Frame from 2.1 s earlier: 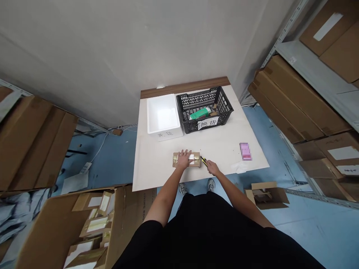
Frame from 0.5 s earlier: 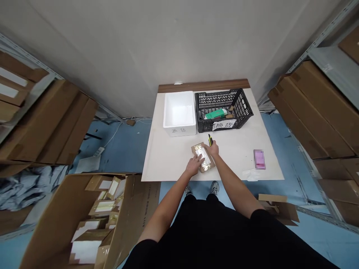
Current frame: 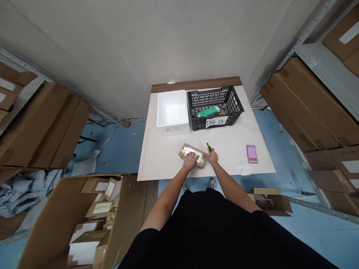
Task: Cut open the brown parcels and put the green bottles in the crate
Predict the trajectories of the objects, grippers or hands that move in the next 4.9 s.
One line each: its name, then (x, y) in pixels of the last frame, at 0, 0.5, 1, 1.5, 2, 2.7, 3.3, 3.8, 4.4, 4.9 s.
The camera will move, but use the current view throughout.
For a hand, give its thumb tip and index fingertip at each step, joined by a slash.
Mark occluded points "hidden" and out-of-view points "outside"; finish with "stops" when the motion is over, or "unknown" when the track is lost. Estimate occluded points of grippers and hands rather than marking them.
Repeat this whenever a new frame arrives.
black and yellow utility knife: (209, 149) (210, 156) (212, 157) (211, 156) (213, 162) (209, 162) (210, 162) (208, 152) (209, 157) (200, 156)
left hand: (197, 165)/(199, 157) (199, 164)/(199, 153) (198, 165)/(197, 151) (200, 161)/(199, 152) (200, 158)/(199, 146) (201, 154)/(199, 147) (200, 153)/(199, 148) (195, 154)/(191, 147) (195, 160)/(188, 152) unknown
right hand: (203, 154)/(209, 152) (206, 155)/(211, 161) (207, 159)/(214, 160) (208, 156)/(215, 161) (211, 159)/(213, 165) (208, 157)/(208, 162) (208, 160)/(210, 164) (201, 153)/(206, 154) (205, 153)/(206, 155) (195, 153)/(197, 156)

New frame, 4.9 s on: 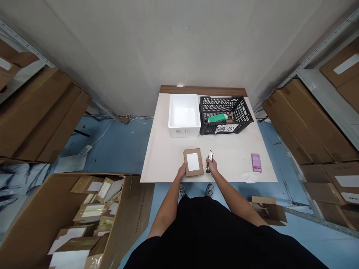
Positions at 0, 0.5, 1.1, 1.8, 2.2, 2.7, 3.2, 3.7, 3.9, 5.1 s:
black and yellow utility knife: (210, 161) (207, 159) (199, 151) (196, 150) (197, 151) (198, 153) (207, 167) (219, 158) (214, 154) (215, 157)
right hand: (205, 158)/(206, 160) (203, 156)/(203, 158) (197, 153)/(198, 148) (196, 153)/(196, 147) (196, 153)/(196, 147) (198, 162)/(197, 151) (207, 174)/(205, 167) (213, 158)/(219, 154) (209, 156)/(213, 151) (211, 158)/(216, 162)

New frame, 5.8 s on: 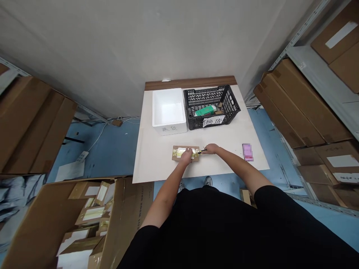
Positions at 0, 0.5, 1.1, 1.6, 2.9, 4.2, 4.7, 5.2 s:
small brown taped cardboard parcel: (186, 153) (186, 154) (186, 153) (186, 154) (186, 153) (186, 153) (186, 153) (195, 149)
black and yellow utility knife: (204, 150) (205, 150) (206, 154) (207, 153) (205, 155) (206, 161) (203, 154) (208, 145)
left hand: (190, 163)/(192, 149) (190, 162)/(192, 149) (190, 163)/(193, 150) (193, 161)/(195, 153) (191, 162)/(193, 152) (193, 151)/(192, 145) (193, 152)/(188, 145) (192, 163)/(199, 155)
right hand: (201, 154)/(207, 154) (200, 152)/(207, 155) (201, 155)/(208, 160) (202, 153)/(208, 159) (200, 155)/(206, 160) (202, 157)/(205, 161) (196, 153)/(201, 155) (201, 148)/(207, 147)

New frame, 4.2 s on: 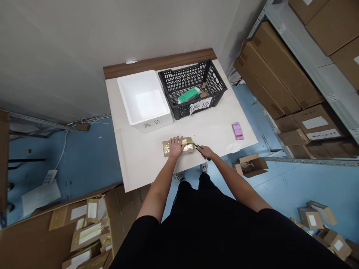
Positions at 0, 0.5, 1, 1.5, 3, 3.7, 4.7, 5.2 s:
small brown taped cardboard parcel: (178, 146) (178, 148) (187, 141) (181, 147) (181, 150) stops
black and yellow utility knife: (201, 150) (197, 144) (200, 134) (197, 136) (202, 154) (201, 154) (200, 150) (199, 148)
left hand: (185, 144)/(182, 137) (185, 144)/(178, 138) (187, 156)/(192, 146) (188, 156)/(188, 148) (189, 157)/(187, 146) (189, 152)/(187, 142) (188, 149)/(184, 142) (189, 150)/(183, 143)
right hand: (196, 147)/(200, 151) (188, 145)/(194, 145) (194, 138)/(199, 136) (192, 142)/(198, 138) (198, 153)/(203, 159) (199, 151)/(201, 155) unknown

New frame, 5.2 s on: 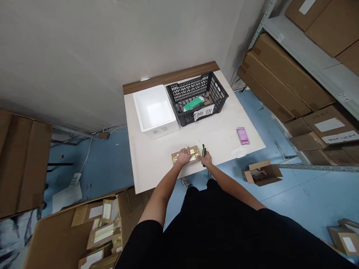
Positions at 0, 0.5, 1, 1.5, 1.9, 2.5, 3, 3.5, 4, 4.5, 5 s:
small brown taped cardboard parcel: (186, 155) (186, 155) (185, 153) (186, 154) (164, 159) (168, 158) (167, 157) (161, 161) (159, 162) stops
black and yellow utility knife: (204, 152) (203, 149) (210, 145) (220, 149) stops
green product carton: hidden hidden hidden (175, 156) (175, 156) (175, 156) (175, 156) (170, 160) (167, 160) (167, 161) (166, 163)
left hand: (194, 154)/(188, 147) (189, 153)/(186, 149) (182, 157)/(176, 153) (177, 159)/(177, 158) (158, 166)/(155, 161) (170, 163)/(172, 167) (176, 170)/(176, 170) (168, 173)/(170, 174) stops
right hand: (197, 155)/(202, 154) (197, 153)/(202, 151) (209, 142)/(209, 143) (189, 158)/(191, 152) (172, 159)/(174, 150) (184, 152)/(185, 147) (172, 150)/(164, 145) (165, 158)/(160, 152) (162, 160)/(159, 155) (163, 162)/(163, 158) (164, 168)/(158, 158)

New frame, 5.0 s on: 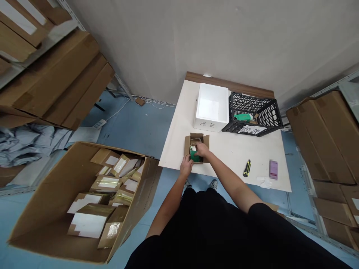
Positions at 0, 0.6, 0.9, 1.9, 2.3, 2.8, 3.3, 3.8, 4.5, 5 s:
green product carton: (195, 152) (203, 140) (224, 146) (224, 154) (223, 153) (228, 152) stops
light green bottle with silver lid: hidden hidden hidden (228, 152) (227, 151) (266, 140) (270, 131) (282, 130) (280, 136) (266, 134)
left hand: (192, 163)/(194, 163) (189, 162)/(190, 164) (186, 162)/(187, 159) (227, 158)/(230, 147) (226, 158)/(225, 145) (235, 155)/(230, 134) (280, 131)/(260, 104) (297, 130)/(274, 98) (294, 134)/(272, 104) (275, 130)/(265, 108)
right hand: (194, 156)/(193, 145) (209, 142)/(212, 133) (228, 147)/(229, 139) (230, 156)/(228, 149) (230, 156)/(227, 148) (269, 140)/(271, 129) (275, 141)/(277, 117) (276, 146)/(291, 121) (275, 149)/(286, 126) (258, 147)/(275, 127)

